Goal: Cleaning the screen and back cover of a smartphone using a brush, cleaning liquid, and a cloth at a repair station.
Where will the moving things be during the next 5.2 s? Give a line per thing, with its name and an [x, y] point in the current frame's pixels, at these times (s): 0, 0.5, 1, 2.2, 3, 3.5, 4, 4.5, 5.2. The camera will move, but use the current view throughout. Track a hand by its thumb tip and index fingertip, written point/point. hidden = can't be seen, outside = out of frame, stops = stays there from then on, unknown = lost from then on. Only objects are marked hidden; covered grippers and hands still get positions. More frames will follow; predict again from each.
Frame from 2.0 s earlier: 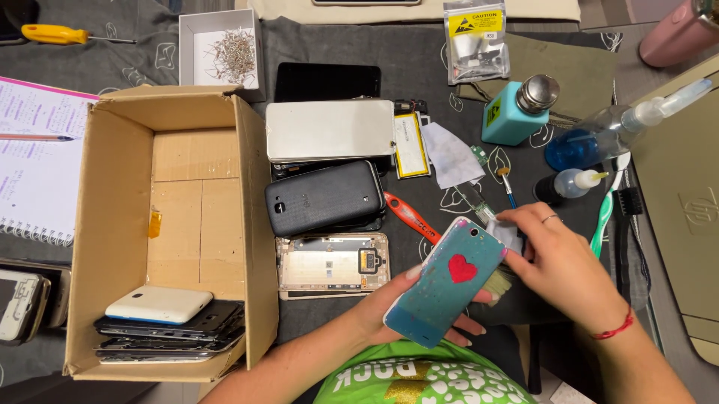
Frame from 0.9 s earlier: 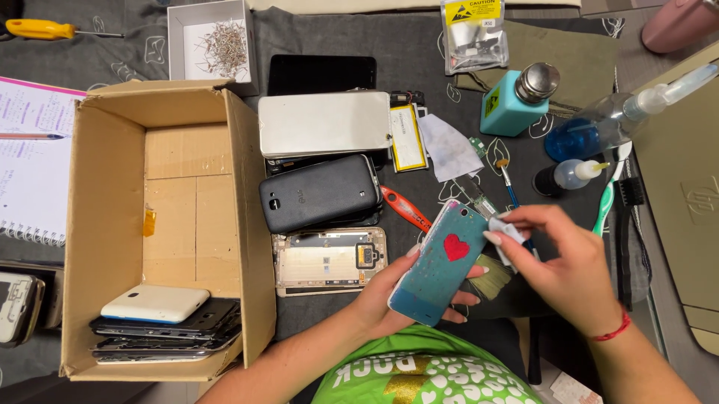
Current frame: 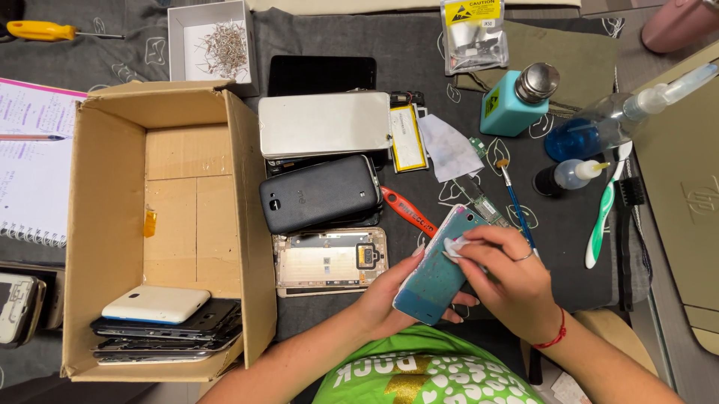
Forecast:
white cleaning cloth: [455, 247] [447, 247] [441, 250] [426, 274] [438, 263] [464, 251] [493, 231] [502, 206] [502, 206]
left hand: [423, 249]/[465, 256] [419, 245]/[461, 253] [422, 246]/[466, 257] [421, 248]/[454, 269] [423, 249]/[455, 271] [423, 250]/[467, 261] [424, 248]/[471, 251] stops
right hand: [463, 256]/[460, 251] [447, 266]/[436, 254] [452, 259]/[444, 249] [437, 274]/[431, 275] [439, 265]/[440, 268] [464, 245]/[466, 241] [501, 216]/[488, 203] [573, 181]/[569, 174] [668, 139]/[696, 87]

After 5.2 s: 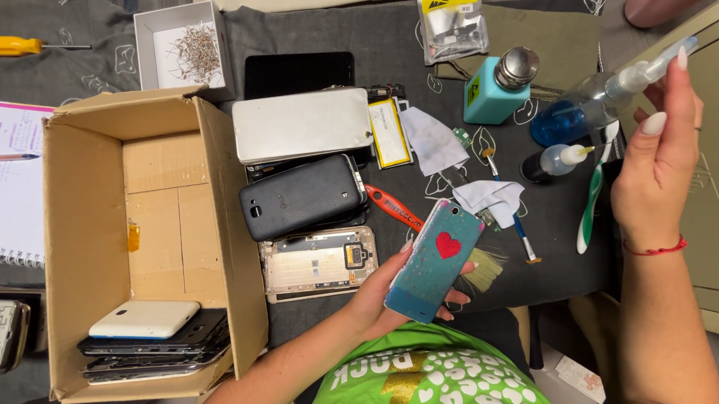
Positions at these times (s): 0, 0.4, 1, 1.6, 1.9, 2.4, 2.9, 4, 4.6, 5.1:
small dropper bottle with yellow tip: [553, 163] [553, 163] [567, 169] [509, 225] [510, 225] [505, 221] [561, 172] [529, 155] stops
green and white toothbrush: [594, 189] [594, 189] [594, 189] [594, 189] [594, 189] [594, 189] [594, 189] [590, 188] [648, 213] [470, 256]
right hand: [652, 118]/[679, 63] [642, 141]/[664, 111] [527, 192]/[561, 169] [505, 226]/[510, 228] [504, 225]/[506, 226] [499, 222]/[503, 223] [555, 198]/[542, 163] [590, 206]/[603, 189] [593, 243]/[591, 234] [493, 270]/[462, 236]

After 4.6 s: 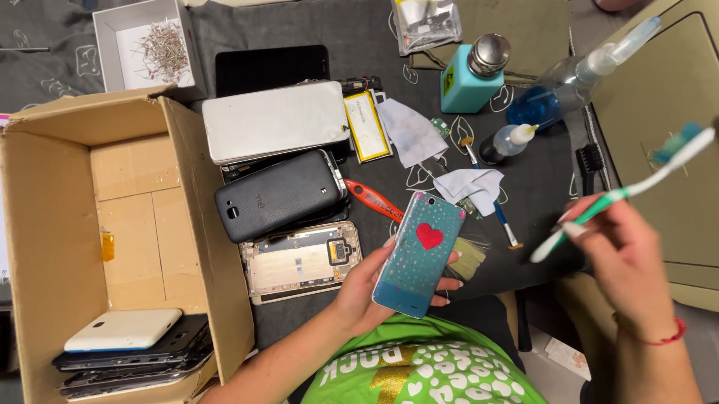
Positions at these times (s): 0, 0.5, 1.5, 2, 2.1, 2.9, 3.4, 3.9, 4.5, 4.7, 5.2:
green and white toothbrush: [621, 194] [452, 245] [452, 236] [450, 239] [442, 248] [451, 234] [440, 249] [434, 262] [423, 267] [435, 241] [443, 234]
left hand: [394, 240]/[443, 235] [387, 234]/[439, 233] [389, 235]/[439, 238] [391, 237]/[440, 244] [391, 236]/[440, 239] [391, 239]/[440, 243] [392, 240]/[440, 253] [392, 238]/[443, 245] [377, 231]/[442, 250] [370, 229]/[436, 235] [391, 237]/[440, 244]
right hand: [571, 226]/[568, 218] [475, 259]/[444, 226] [503, 262]/[446, 238] [501, 263]/[445, 245] [500, 265]/[441, 244] [500, 257]/[447, 237] [498, 271]/[433, 252] [483, 274]/[429, 256] [480, 273]/[424, 257] [479, 260]/[433, 238] [491, 256]/[435, 239]

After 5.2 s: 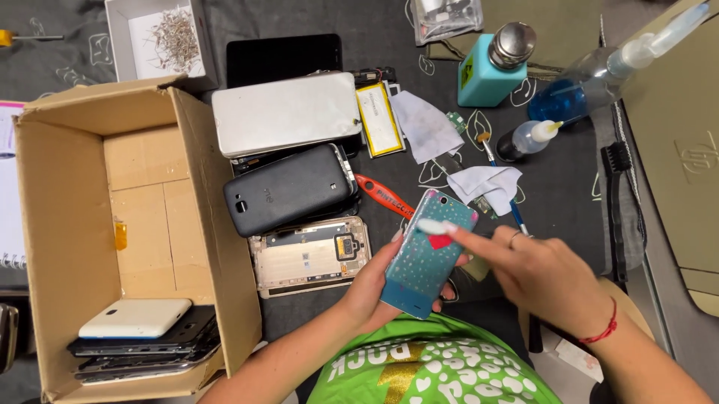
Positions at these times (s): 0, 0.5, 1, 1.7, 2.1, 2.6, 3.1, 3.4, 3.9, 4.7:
teal smartphone with red heart: [429, 254] [431, 255] [430, 254] [433, 253] [435, 259] [441, 264] [437, 262] [440, 265] [443, 268] [443, 250]
white cleaning cloth: [486, 185] [486, 185] [486, 185] [486, 185] [486, 185] [486, 185] [486, 185] [488, 181] [499, 196] [433, 263]
green and white toothbrush: [455, 232] [446, 248] [434, 278] [458, 268] [579, 170] [565, 220] stops
left hand: [401, 234]/[452, 242] [403, 235]/[453, 252] [401, 236]/[455, 249] [401, 238]/[458, 243] [410, 244]/[450, 233] [424, 254]/[452, 245] [417, 250]/[450, 242] [427, 257]/[452, 250] [428, 264]/[452, 255] [398, 240]/[447, 251]
right hand: [505, 256]/[446, 237] [506, 268]/[446, 248] [500, 279]/[436, 268] [507, 282]/[454, 265] [592, 211]/[581, 170] [497, 228]/[488, 203] [495, 227]/[492, 197] [499, 223]/[498, 198] [516, 216]/[524, 203] [419, 318]/[400, 294]

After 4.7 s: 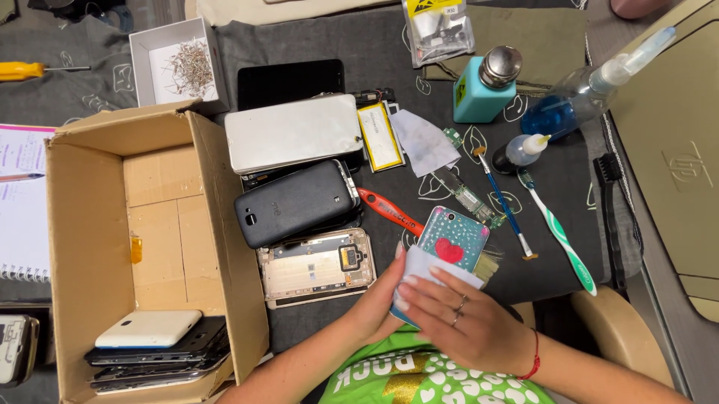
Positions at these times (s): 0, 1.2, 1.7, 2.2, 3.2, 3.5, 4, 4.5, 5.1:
teal smartphone with red heart: [444, 260] [443, 275] [448, 280] [439, 274] [425, 256] [425, 257] [426, 261] [434, 264] [432, 278]
white cleaning cloth: [433, 270] [458, 228] [464, 229] [526, 222] [550, 201] stops
red-handled paintbrush: [411, 226] [411, 226] [411, 226] [411, 226] [610, 215] [584, 257] [548, 271] [568, 262] [498, 317]
left hand: [401, 251]/[449, 262] [414, 256]/[460, 271] [422, 259]/[465, 274] [400, 255]/[458, 268] [389, 244]/[443, 239] [393, 242]/[445, 242] [395, 244]/[445, 245] [398, 246]/[450, 249] [408, 250]/[444, 252]
right hand: [422, 327]/[402, 302] [482, 269]/[456, 249] [492, 254]/[465, 233] [548, 234]/[531, 224] [510, 231]/[526, 201] [478, 245]/[496, 220] [474, 250]/[486, 230] [491, 231]/[511, 212] [441, 298]/[447, 273]

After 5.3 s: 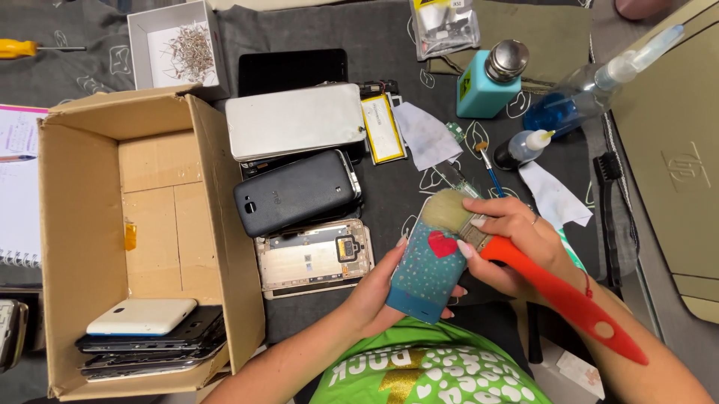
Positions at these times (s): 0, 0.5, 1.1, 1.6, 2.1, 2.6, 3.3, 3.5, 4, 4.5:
teal smartphone with red heart: [433, 261] [430, 261] [427, 251] [424, 252] [431, 256] [431, 253] [427, 253] [427, 263] [423, 259] [421, 283]
red-handled paintbrush: [534, 273] [553, 272] [476, 349] [510, 348] [569, 264] [454, 347] [537, 324] [589, 296] [562, 304] [510, 309]
left hand: [404, 241]/[453, 249] [400, 240]/[451, 249] [392, 241]/[443, 242] [393, 240]/[442, 240] [402, 243]/[449, 242] [390, 234]/[443, 237] [395, 239]/[443, 237] [395, 243]/[435, 239] [407, 257]/[439, 233] [394, 242]/[450, 260]
right hand: [461, 254]/[478, 235] [477, 253]/[497, 237] [431, 313]/[452, 316] [460, 334]/[475, 324] [476, 245]/[498, 223] [413, 328]/[419, 313] [479, 322]/[469, 310] [497, 309]/[513, 292] [468, 299]/[463, 274] [437, 285]/[446, 258]

